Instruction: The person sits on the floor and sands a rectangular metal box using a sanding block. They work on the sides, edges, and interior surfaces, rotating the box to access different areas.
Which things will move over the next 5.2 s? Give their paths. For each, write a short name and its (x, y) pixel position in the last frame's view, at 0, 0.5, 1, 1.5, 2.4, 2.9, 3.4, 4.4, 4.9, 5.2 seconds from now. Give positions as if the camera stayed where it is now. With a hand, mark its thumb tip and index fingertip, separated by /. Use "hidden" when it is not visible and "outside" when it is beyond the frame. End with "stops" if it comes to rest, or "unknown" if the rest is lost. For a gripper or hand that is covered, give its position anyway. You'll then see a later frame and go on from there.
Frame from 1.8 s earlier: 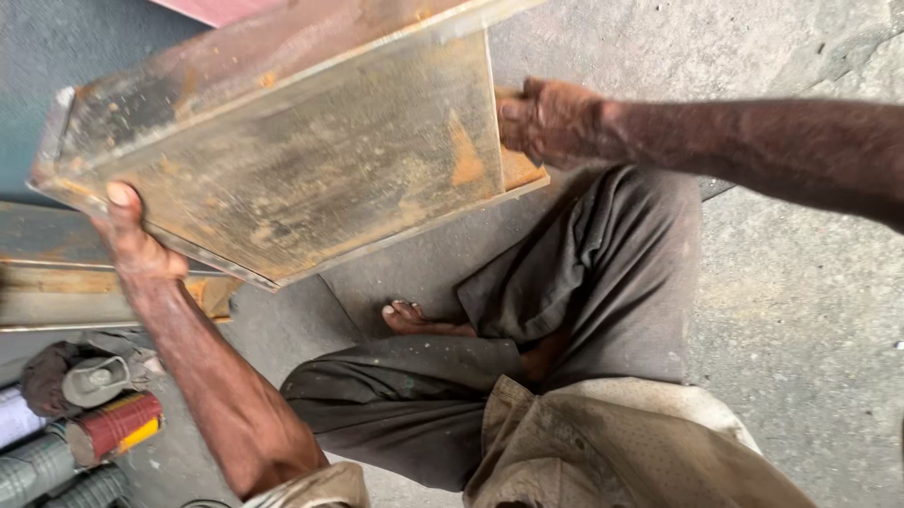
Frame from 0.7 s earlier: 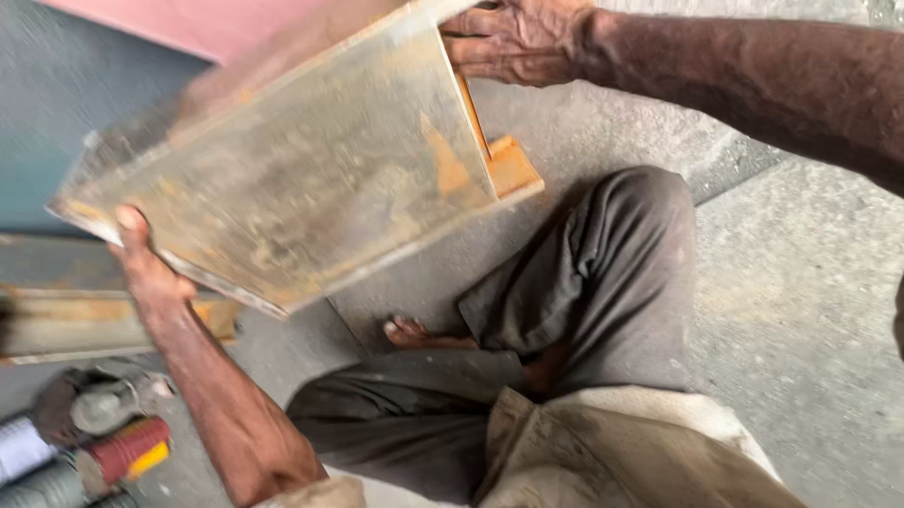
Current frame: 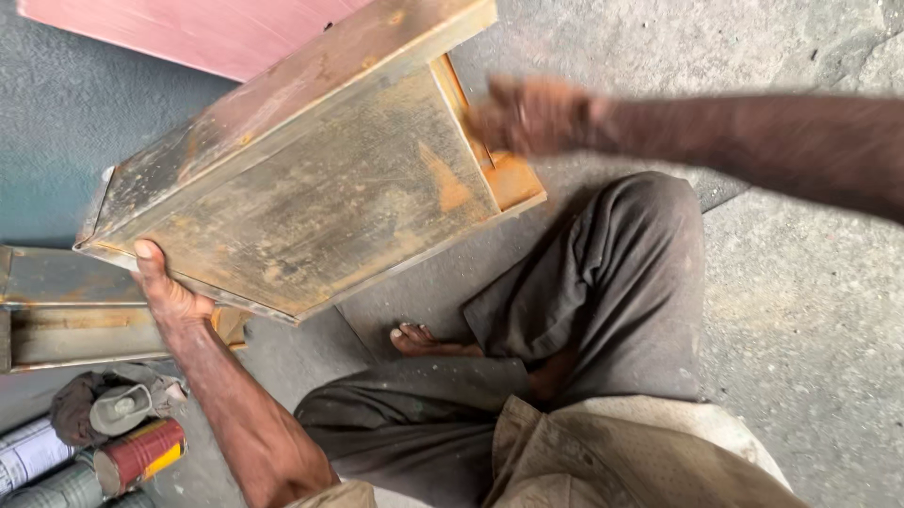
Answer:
rusty metal drawer box: (318, 169) (312, 167) (310, 155) (319, 164) (328, 186) (331, 190) (336, 185) (350, 188) (353, 194) (365, 196)
folded sandpaper piece: (480, 121) (453, 88) (450, 70) (446, 48) (469, 122) (508, 144) (471, 85) (492, 144) (486, 127) (482, 113)
left hand: (142, 246)/(140, 214) (143, 253)/(148, 223) (146, 246)/(157, 221) (147, 250)/(168, 212) (172, 274)/(184, 239) (185, 287)/(197, 249) (197, 293)/(189, 262) (221, 299)/(209, 278) (225, 300)/(214, 275) (235, 298)/(211, 273)
right hand: (536, 154)/(475, 122) (509, 63)/(457, 76) outside (472, 91)/(431, 65) (467, 111)/(454, 102) (509, 123)/(496, 104) (450, 85)/(474, 63) (491, 145)/(515, 123) (453, 96)/(444, 101) (464, 100)/(455, 87)

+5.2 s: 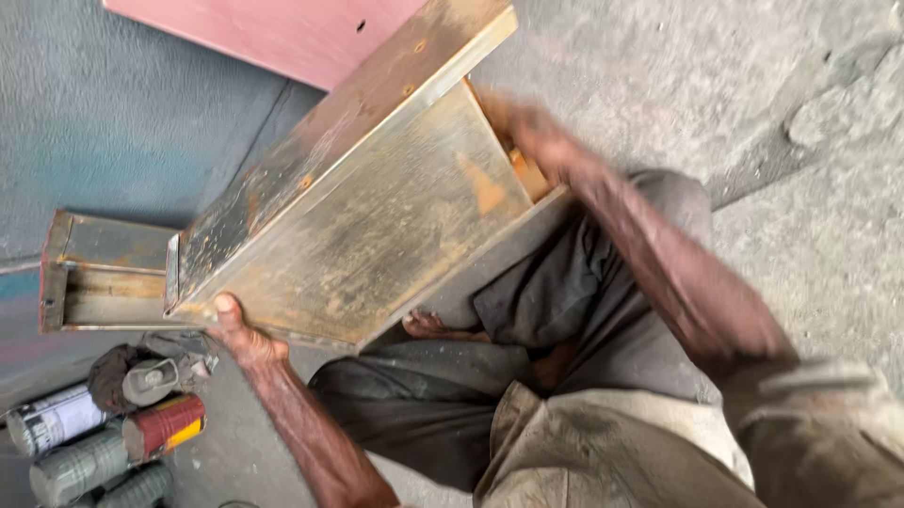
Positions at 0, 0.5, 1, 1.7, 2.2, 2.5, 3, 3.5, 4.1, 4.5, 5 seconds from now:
rusty metal drawer box: (364, 195) (349, 192) (359, 182) (359, 209) (399, 201) (281, 317) (255, 328) (262, 316) (237, 328) (223, 328) (221, 324)
folded sandpaper piece: (494, 110) (530, 78) (551, 70) (586, 44) (590, 193) (555, 197) (528, 214) (275, 310) (179, 371) (74, 341) (169, 347)
left hand: (228, 306)/(197, 278) (193, 291)/(200, 254) (199, 319)/(173, 280) (246, 344)/(170, 295) (264, 383)/(129, 303) (283, 378)/(102, 350) (292, 375)/(110, 331) (302, 367)/(116, 306) (310, 357)/(120, 327) (306, 357)/(110, 322) (302, 349)/(121, 331)
right hand: (478, 97)/(465, 82) (556, 82)/(537, 75) (595, 37)/(555, 23) (620, 29)/(582, 12) (581, 201)/(571, 159) (545, 197)/(534, 176) (527, 218)/(525, 196) (369, 363)/(283, 345) (218, 446)/(187, 336) (203, 445)/(156, 360) (226, 409)/(176, 335)

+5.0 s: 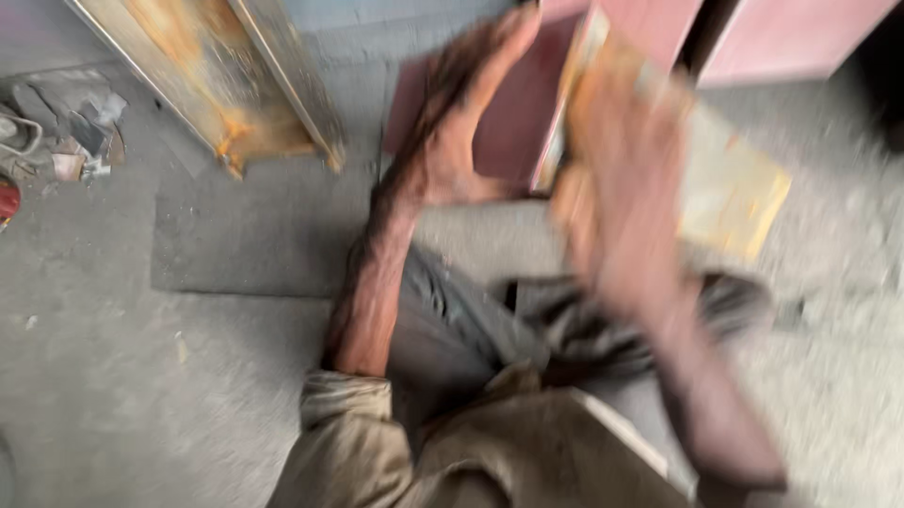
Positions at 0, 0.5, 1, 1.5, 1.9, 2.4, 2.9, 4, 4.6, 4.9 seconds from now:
rusty metal drawer box: (572, 127) (591, 136) (586, 130) (590, 136) (629, 138) (619, 149) (609, 136) (596, 127) (606, 127) (620, 131)
folded sandpaper piece: (579, 106) (645, 190) (564, 173) (585, 136) (556, 176) (657, 140) hidden hidden hidden hidden
left hand: (541, 203)/(514, 56) (534, 206)/(490, 55) (549, 193)/(508, 56) (537, 203)/(507, 56) (532, 212)/(510, 71) (490, 221)/(470, 52) (507, 194)/(456, 39) (497, 183)/(466, 13) (495, 188)/(453, 4) (508, 190)/(454, 11)
right hand: (546, 198)/(572, 102) (632, 254)/(648, 184) (538, 216)/(576, 124) (606, 204)/(642, 124) (617, 217)/(671, 154) (691, 180)/(742, 129) (746, 152)/(782, 121) (719, 221)/(749, 173) (736, 163)/(770, 130) (656, 230)/(695, 160)

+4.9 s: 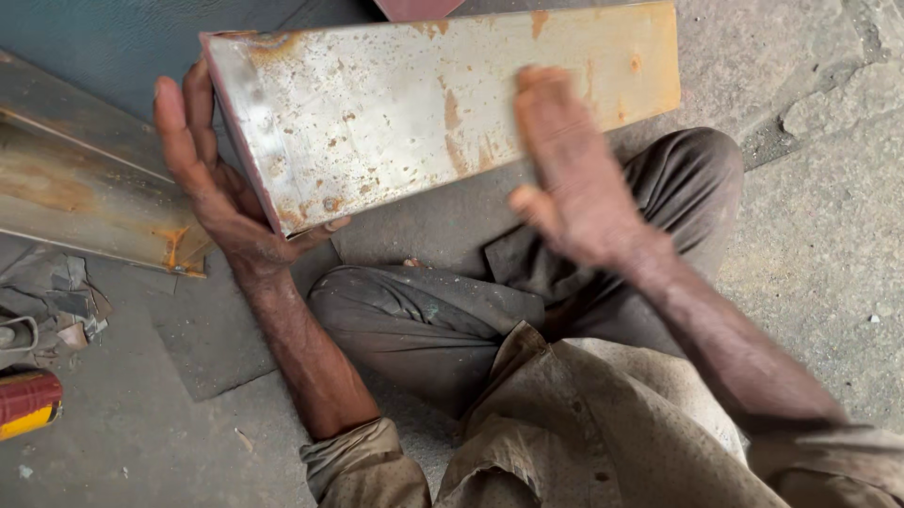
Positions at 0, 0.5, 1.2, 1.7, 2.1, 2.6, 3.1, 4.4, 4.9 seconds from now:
rusty metal drawer box: (424, 113) (415, 136) (421, 121) (418, 97) (421, 116) (414, 109) (394, 119) (413, 169) (434, 149)
folded sandpaper piece: hidden hidden (485, 112) (652, 33) (637, 27) (402, 172) (328, 142) (355, 211) hidden
left hand: (349, 224)/(166, 104) (359, 244)/(189, 134) (357, 233)/(189, 121) (345, 215)/(166, 107) (354, 229)/(182, 114) (391, 210)/(210, 101) (388, 196)/(212, 108) (419, 233)/(257, 134) (360, 265)/(224, 140)
right hand: (517, 189)/(531, 92) (571, 129)/(601, 61) (520, 164)/(535, 75) (643, 86)/(663, 29) (602, 78)/(631, 11) (395, 252)/(381, 128) (348, 259)/(332, 128) (361, 269)/(338, 143) (608, 37)/outside

